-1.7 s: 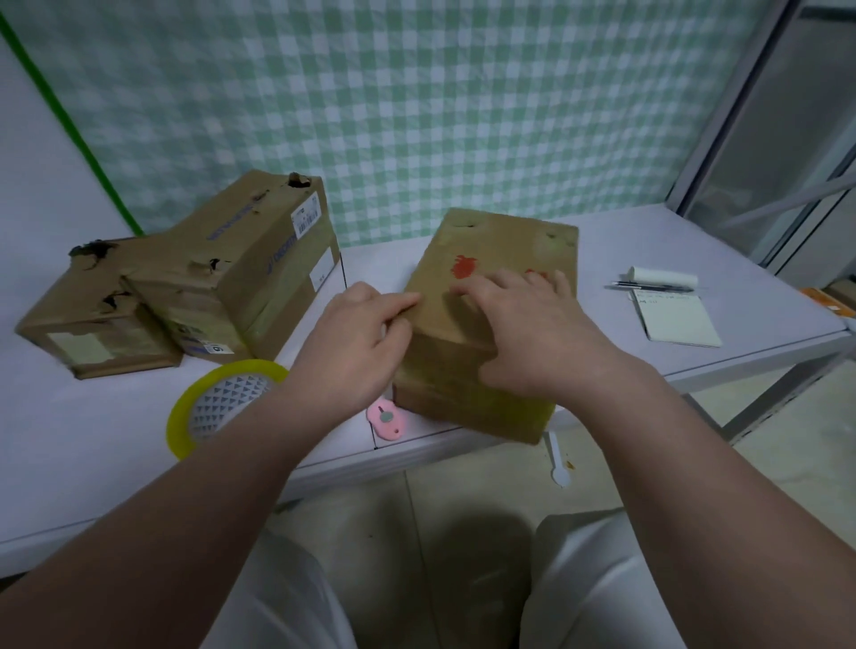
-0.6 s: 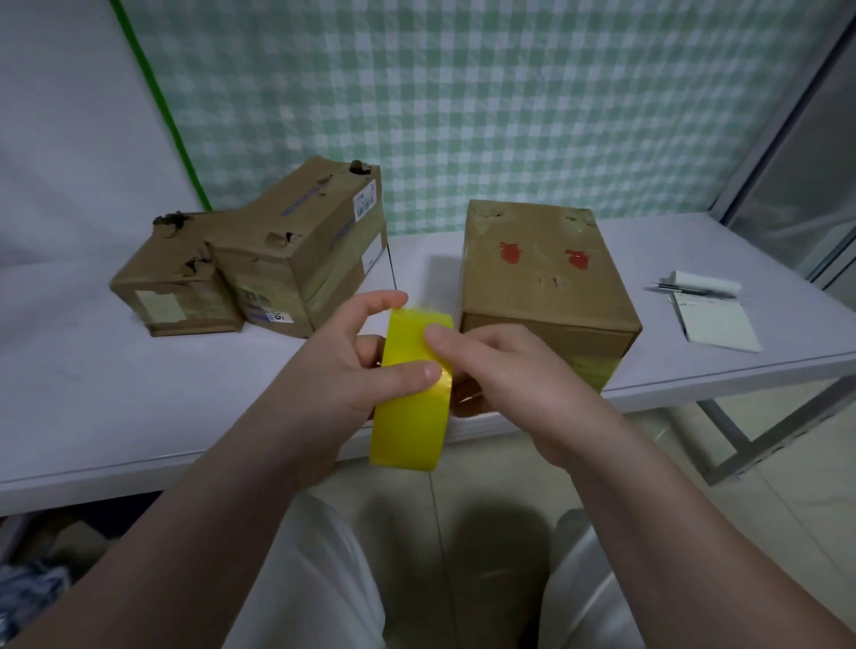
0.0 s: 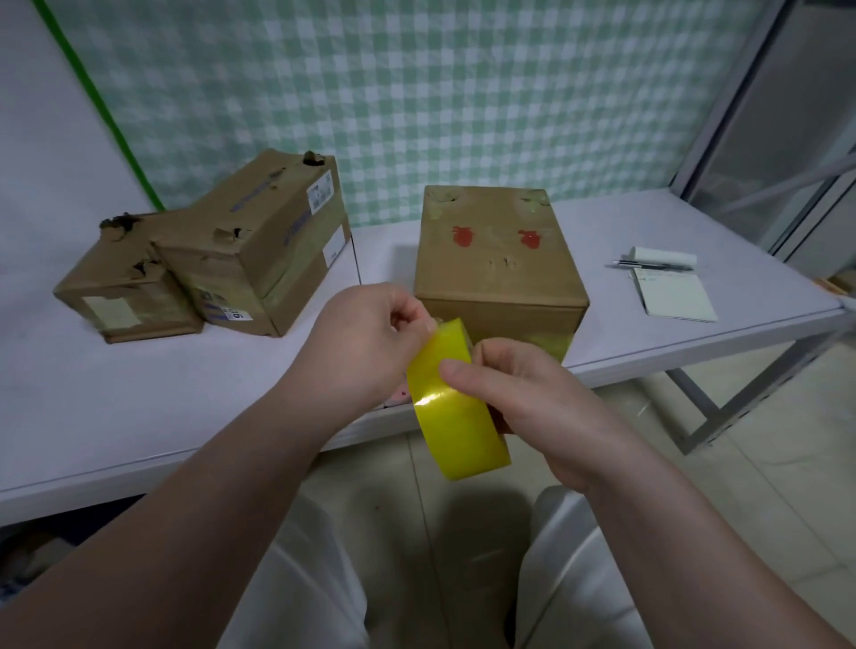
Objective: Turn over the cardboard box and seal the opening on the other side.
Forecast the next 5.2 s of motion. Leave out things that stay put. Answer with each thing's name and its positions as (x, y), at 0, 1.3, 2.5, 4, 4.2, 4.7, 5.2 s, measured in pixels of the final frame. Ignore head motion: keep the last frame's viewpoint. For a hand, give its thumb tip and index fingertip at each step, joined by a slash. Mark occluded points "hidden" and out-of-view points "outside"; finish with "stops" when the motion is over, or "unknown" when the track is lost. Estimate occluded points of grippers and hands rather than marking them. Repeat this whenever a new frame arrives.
yellow packing tape roll: (457, 400) (568, 376) (571, 354) (551, 337) (561, 338) (560, 339) (567, 351)
left hand: (428, 318)/(433, 333) (482, 241)/(488, 257) (505, 222)/(502, 235) (487, 217)/(497, 223) (485, 283)/(540, 256) (457, 332)/(532, 256) (486, 332)/(527, 239)
right hand: (435, 371)/(456, 387) (527, 346)/(496, 362) (539, 312)/(520, 332) (531, 298)/(515, 320) (537, 295)/(523, 316) (537, 295)/(513, 309) (526, 306)/(514, 330)

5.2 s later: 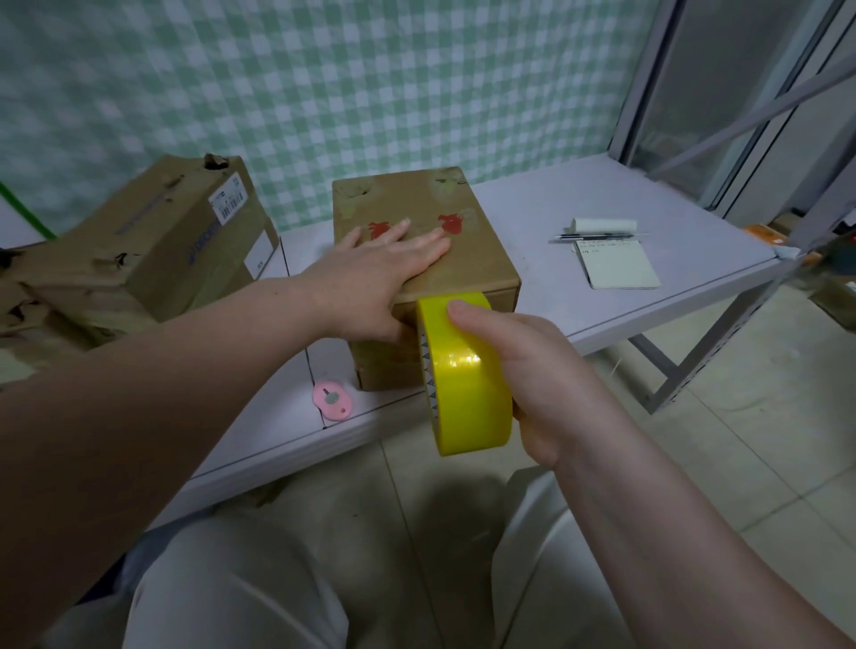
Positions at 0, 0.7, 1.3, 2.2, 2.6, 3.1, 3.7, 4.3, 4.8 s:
yellow packing tape roll: (464, 373) (474, 420) (472, 430) (461, 424) (446, 416) (446, 426) (427, 444) (421, 432) (405, 434)
small pink box cutter: (332, 400) (332, 400) (332, 400) (332, 400) (333, 402) (326, 406) (393, 376) (437, 370) (438, 335)
left hand: (419, 335)/(450, 229) (406, 318)/(450, 234) (467, 289)/(451, 232) (405, 276)/(414, 250) (337, 386)/(306, 366) (328, 386)/(321, 389) (392, 356)/(401, 353) (441, 368)/(439, 345) (419, 361)/(418, 351)
right hand: (443, 309)/(438, 335) (440, 350)/(441, 368) (448, 360)/(443, 379) (438, 353)/(437, 365) (427, 354)/(433, 363) (416, 351)/(455, 359) (389, 365)/(383, 377) (435, 351)/(431, 373) (438, 330)/(419, 317)

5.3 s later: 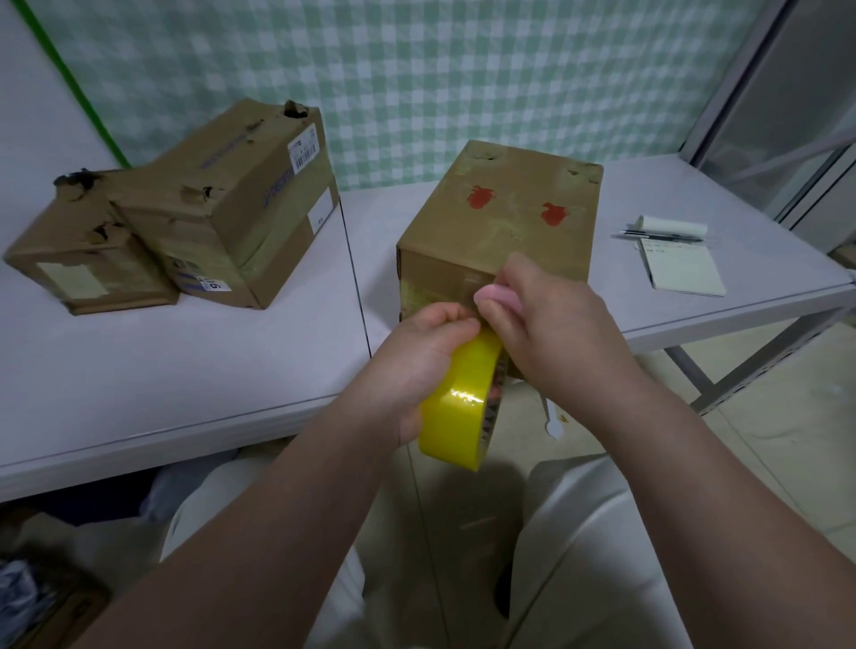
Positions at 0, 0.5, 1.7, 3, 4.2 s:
yellow packing tape roll: (463, 399) (458, 395) (426, 401) (418, 381) (423, 385)
small pink box cutter: (498, 300) (485, 292) (521, 327) (507, 307) (516, 303)
left hand: (484, 321)/(490, 323) (477, 317)/(489, 318) (457, 330)/(469, 306) (428, 331)/(439, 295) (431, 336)/(452, 312)
right hand: (476, 288)/(496, 296) (470, 280)/(498, 292) (466, 332)/(475, 347) (448, 295)/(447, 310) (452, 287)/(459, 306)

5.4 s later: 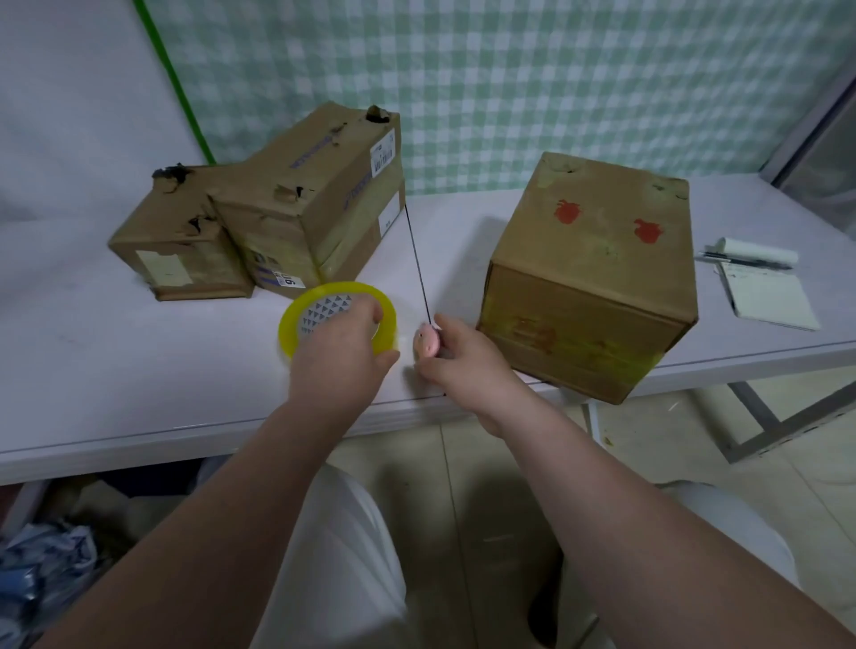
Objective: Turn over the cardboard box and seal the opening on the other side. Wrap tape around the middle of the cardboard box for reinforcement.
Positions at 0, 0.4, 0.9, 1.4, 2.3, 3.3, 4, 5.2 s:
cardboard box with red marks: (593, 272) (593, 272) (598, 273) (601, 272) (600, 270) (607, 271) (609, 275) (634, 301)
small pink box cutter: (427, 343) (455, 355) stops
left hand: (396, 342)/(377, 311) (477, 288)/(462, 266) (615, 286)/(603, 235) (599, 320)/(594, 239) (641, 314)/(626, 231) (607, 325)/(613, 228) (579, 262)/(542, 215) (629, 254)/(586, 230)
right hand: (421, 365)/(429, 355) (518, 286)/(512, 275) (639, 273)/(628, 248) (644, 278)/(626, 253) (652, 281)/(625, 252) (661, 290)/(623, 266) (676, 296)/(666, 261) (711, 272)/(784, 251)

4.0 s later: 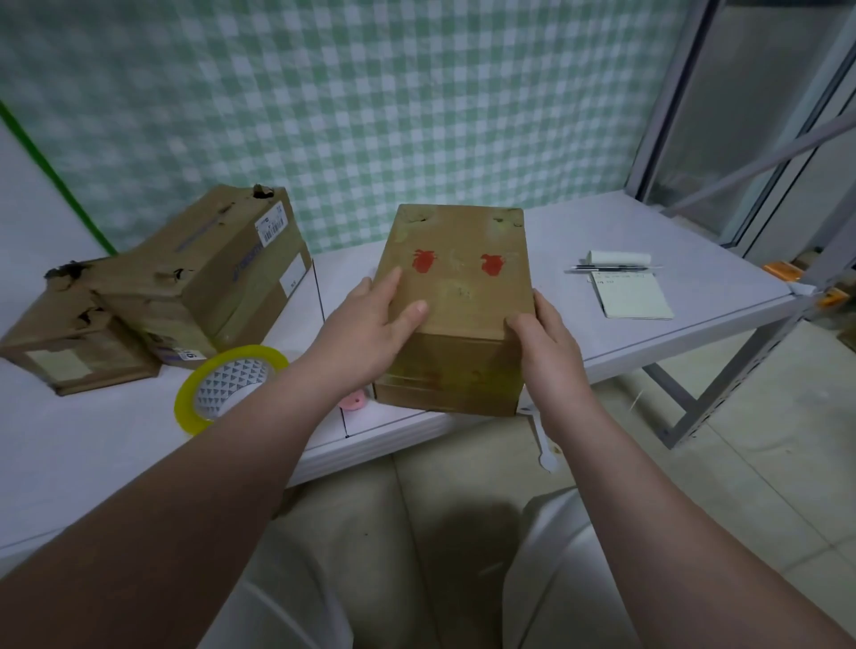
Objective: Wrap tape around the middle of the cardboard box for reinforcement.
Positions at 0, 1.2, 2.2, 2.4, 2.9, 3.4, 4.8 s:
cardboard box with red marks: (455, 305) (480, 324) (464, 290) (463, 298) (471, 307) (484, 309) (456, 297)
left hand: (425, 299)/(399, 262) (460, 287)/(439, 269) (415, 275)/(398, 279) (402, 274)/(404, 291) (426, 281)/(443, 301) (510, 301)/(491, 249) (288, 392)/(284, 335)
right hand: (513, 314)/(504, 285) (535, 289)/(595, 262) (542, 267)/(538, 251) (531, 284)/(552, 255) (497, 295)/(537, 243) (515, 282)/(519, 260) (366, 362)/(356, 343)

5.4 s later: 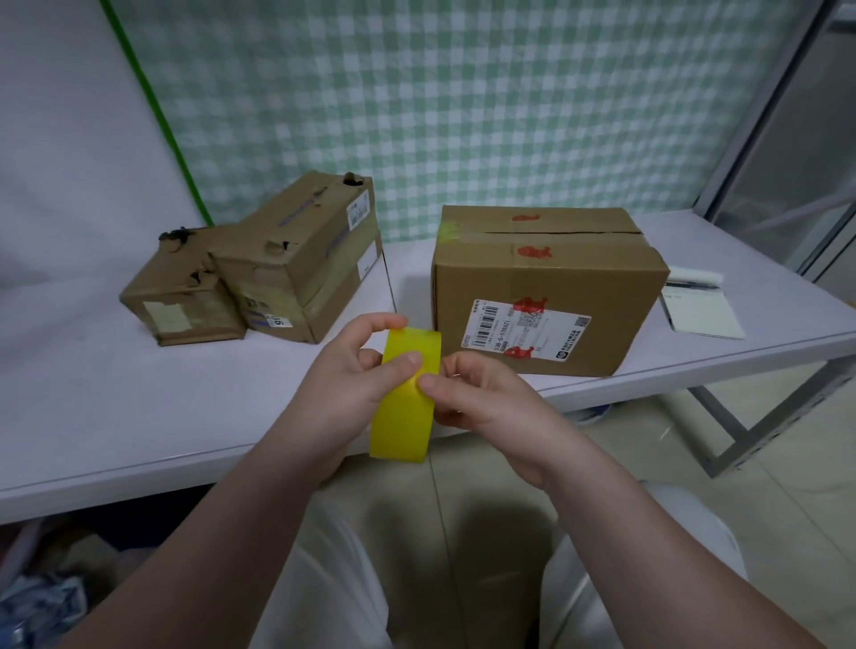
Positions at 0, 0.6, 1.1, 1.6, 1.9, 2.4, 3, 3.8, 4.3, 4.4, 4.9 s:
yellow packing tape roll: (405, 393) (499, 439) (572, 364) (659, 128) (577, 144) (553, 151) (531, 149) (506, 156) (492, 157) stops
left hand: (420, 352)/(415, 321) (453, 347)/(457, 362) (448, 261)/(463, 289) (455, 146)/(472, 152) (466, 184)/(470, 185) (467, 205)/(469, 205) (395, 212)/(396, 214) (413, 244)/(420, 252) (430, 254)/(436, 267) (431, 259)/(429, 273) (433, 266)/(437, 286)
right hand: (409, 384)/(425, 390) (470, 387)/(483, 401) (509, 379)/(537, 276) (637, 121)/(621, 34) (585, 135)/(546, 77) (538, 164)/(561, 144) (567, 151)/(542, 101) (545, 181)/(555, 152) (544, 195)/(547, 154) stops

